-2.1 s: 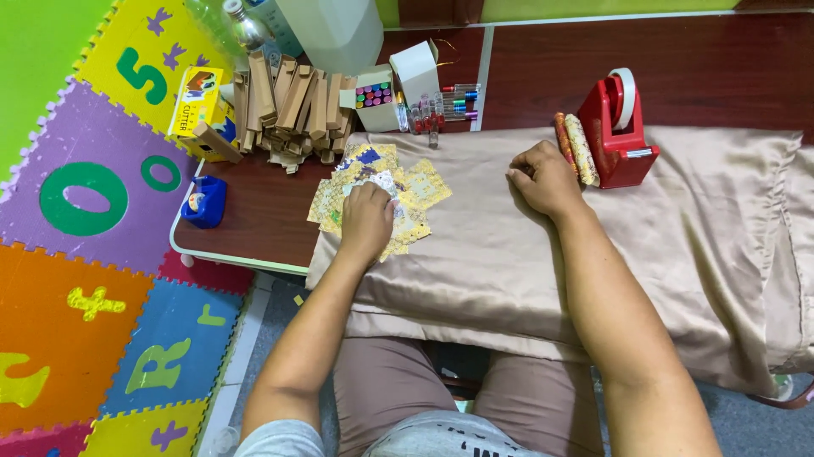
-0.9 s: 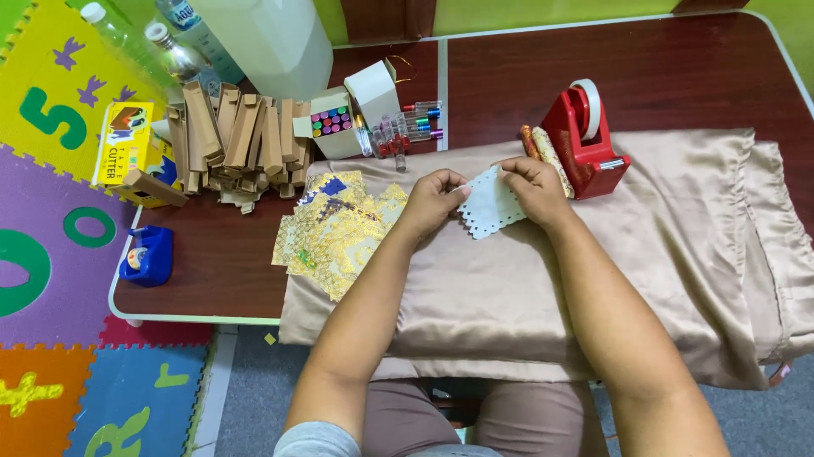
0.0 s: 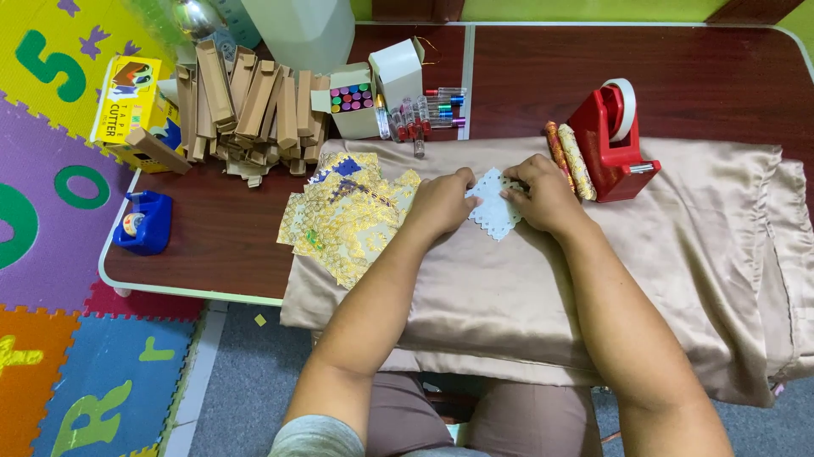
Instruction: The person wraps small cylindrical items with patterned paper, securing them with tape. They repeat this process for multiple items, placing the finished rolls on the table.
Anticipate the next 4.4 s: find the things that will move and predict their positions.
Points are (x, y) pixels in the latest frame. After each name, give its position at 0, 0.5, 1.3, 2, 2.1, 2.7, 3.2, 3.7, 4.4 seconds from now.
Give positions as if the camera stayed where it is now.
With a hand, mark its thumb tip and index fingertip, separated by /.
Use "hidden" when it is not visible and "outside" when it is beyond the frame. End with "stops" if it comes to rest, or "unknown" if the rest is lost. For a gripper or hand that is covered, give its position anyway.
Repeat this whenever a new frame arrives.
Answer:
silver patterned paper square with white back: (493, 203) (492, 203) (500, 206) (490, 196) (491, 195) (484, 191) (483, 187) (486, 192) (489, 195)
small clear vial with red cap: (418, 140) (418, 133) (493, 172) (501, 169) (505, 167) (485, 219) (490, 206) (490, 191) (496, 178)
left hand: (474, 199)/(470, 186) (432, 164)/(429, 155) (495, 186)/(477, 157) (495, 219)/(490, 173) (495, 218)/(489, 172) (477, 189)/(484, 185) (475, 211)/(479, 204) (481, 200)/(481, 190) (486, 188)/(492, 177)
right hand: (508, 193)/(505, 176) (506, 192)/(506, 175) (512, 175)/(513, 161) (512, 178)/(513, 169) (517, 176)/(517, 169) (492, 223)/(491, 211) (494, 214)/(493, 199) (495, 198)/(500, 183) (501, 178)/(507, 182)

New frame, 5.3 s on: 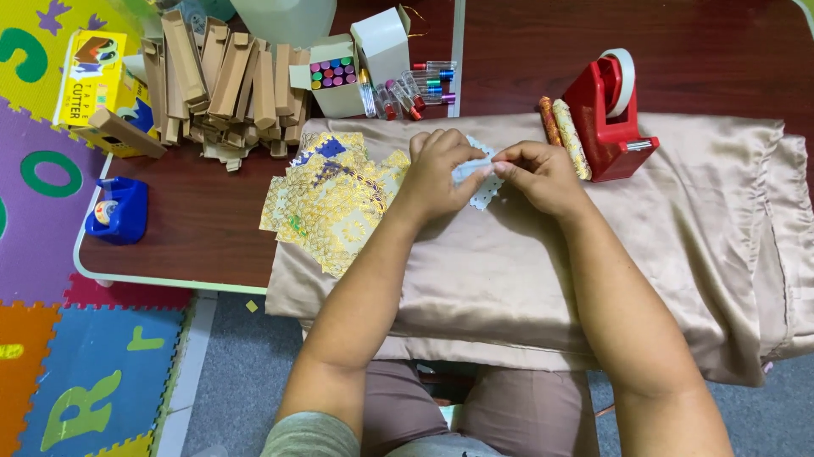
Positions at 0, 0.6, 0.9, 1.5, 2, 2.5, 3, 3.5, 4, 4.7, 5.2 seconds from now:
silver patterned paper square with white back: (480, 173) (477, 165) (477, 160) stops
small clear vial with red cap: (483, 169) (482, 187) (480, 190) (483, 193) (481, 192) (477, 188) (480, 186) (478, 185) (473, 184) (480, 181) (480, 181)
left hand: (489, 173)/(482, 159) (456, 174)/(456, 157) (457, 167)/(461, 151) (469, 178)/(471, 174) (467, 175)/(468, 174) (468, 186)/(467, 183) (476, 194)/(468, 183) (477, 194)/(468, 185) (473, 190)/(468, 183) (474, 189)/(472, 179) (475, 187)/(471, 177)
right hand: (493, 165)/(492, 157) (494, 193)/(491, 180) (491, 198)/(489, 186) (491, 199)/(490, 187) (478, 204)/(476, 187) (479, 190)/(479, 185) (484, 196)/(479, 178) (488, 187)/(486, 180) (479, 188)/(484, 180) (491, 168)/(485, 173) (493, 182)/(490, 177)

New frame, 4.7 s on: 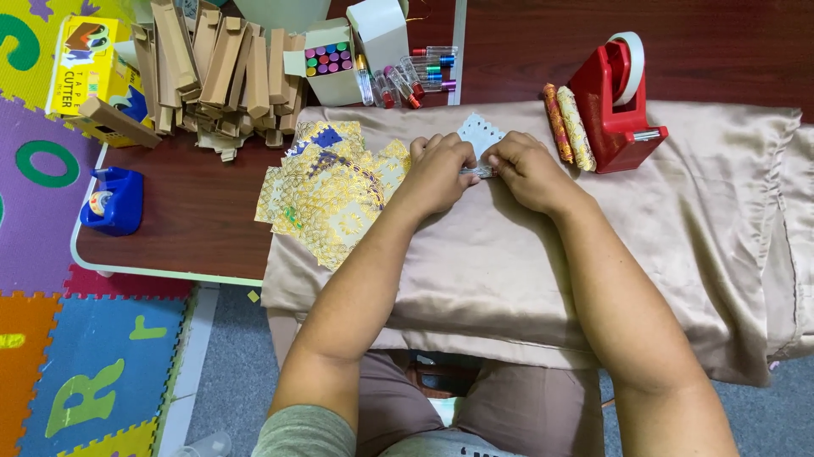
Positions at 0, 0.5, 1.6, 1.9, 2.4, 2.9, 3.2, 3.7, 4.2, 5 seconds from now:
left hand: (473, 180)/(471, 170) (475, 179)/(471, 168) (472, 155)/(471, 164) (464, 159)/(468, 157) (475, 183)/(479, 173) stops
right hand: (491, 159)/(485, 163) (493, 173)/(490, 168) (486, 183)/(482, 171) (488, 184)/(485, 172) (505, 188)/(490, 168) (509, 188)/(501, 172) (506, 187)/(502, 174) stops

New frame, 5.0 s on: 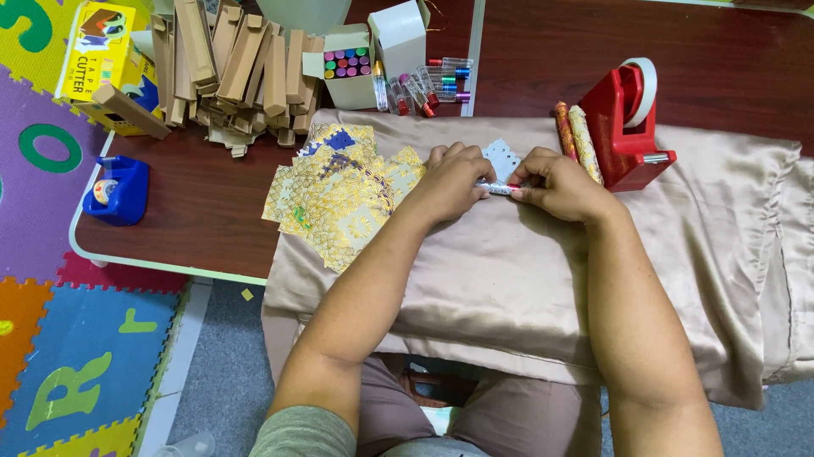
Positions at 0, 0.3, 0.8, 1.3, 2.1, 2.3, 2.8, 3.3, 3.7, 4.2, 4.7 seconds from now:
left hand: (487, 196)/(489, 186) (489, 198)/(490, 187) (488, 195)/(488, 186) (488, 201)/(486, 187) (477, 197)/(478, 175) (477, 185)/(483, 182) (470, 189)/(483, 181) (471, 187)/(486, 170) (467, 186)/(482, 173) (468, 181)/(486, 162) (468, 178)/(486, 152)
right hand: (513, 197)/(514, 186) (513, 200)/(516, 187) (495, 197)/(494, 186) (496, 193)/(498, 181) (497, 186)/(501, 183) (497, 186)/(501, 185) (500, 182)/(499, 175) (505, 184)/(505, 172) (504, 184)/(503, 161) (507, 184)/(505, 161) (505, 178)/(503, 154)

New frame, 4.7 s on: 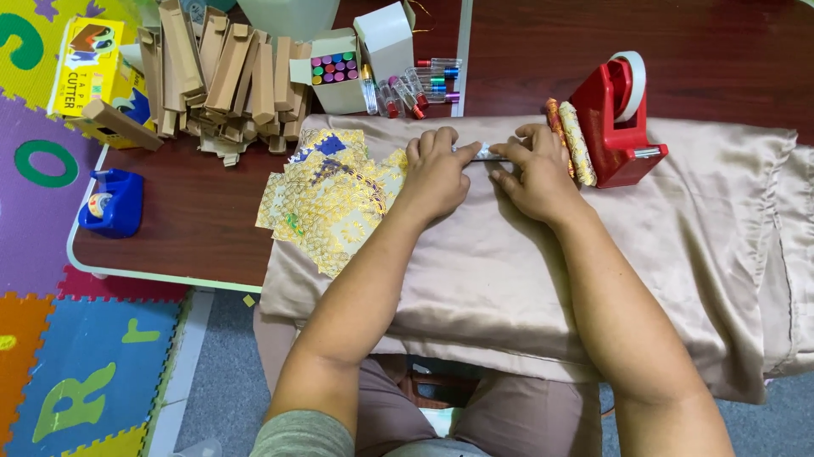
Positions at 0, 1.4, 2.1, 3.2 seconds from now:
silver patterned paper square with white back: (486, 152) (494, 138) (496, 153) (484, 144)
left hand: (459, 178)/(476, 151) (510, 165)/(495, 151) (497, 157)/(488, 162) (498, 160)/(495, 142)
right hand: (496, 176)/(493, 152) (501, 153)/(504, 155) (519, 144)/(501, 161) (498, 164)/(498, 151)

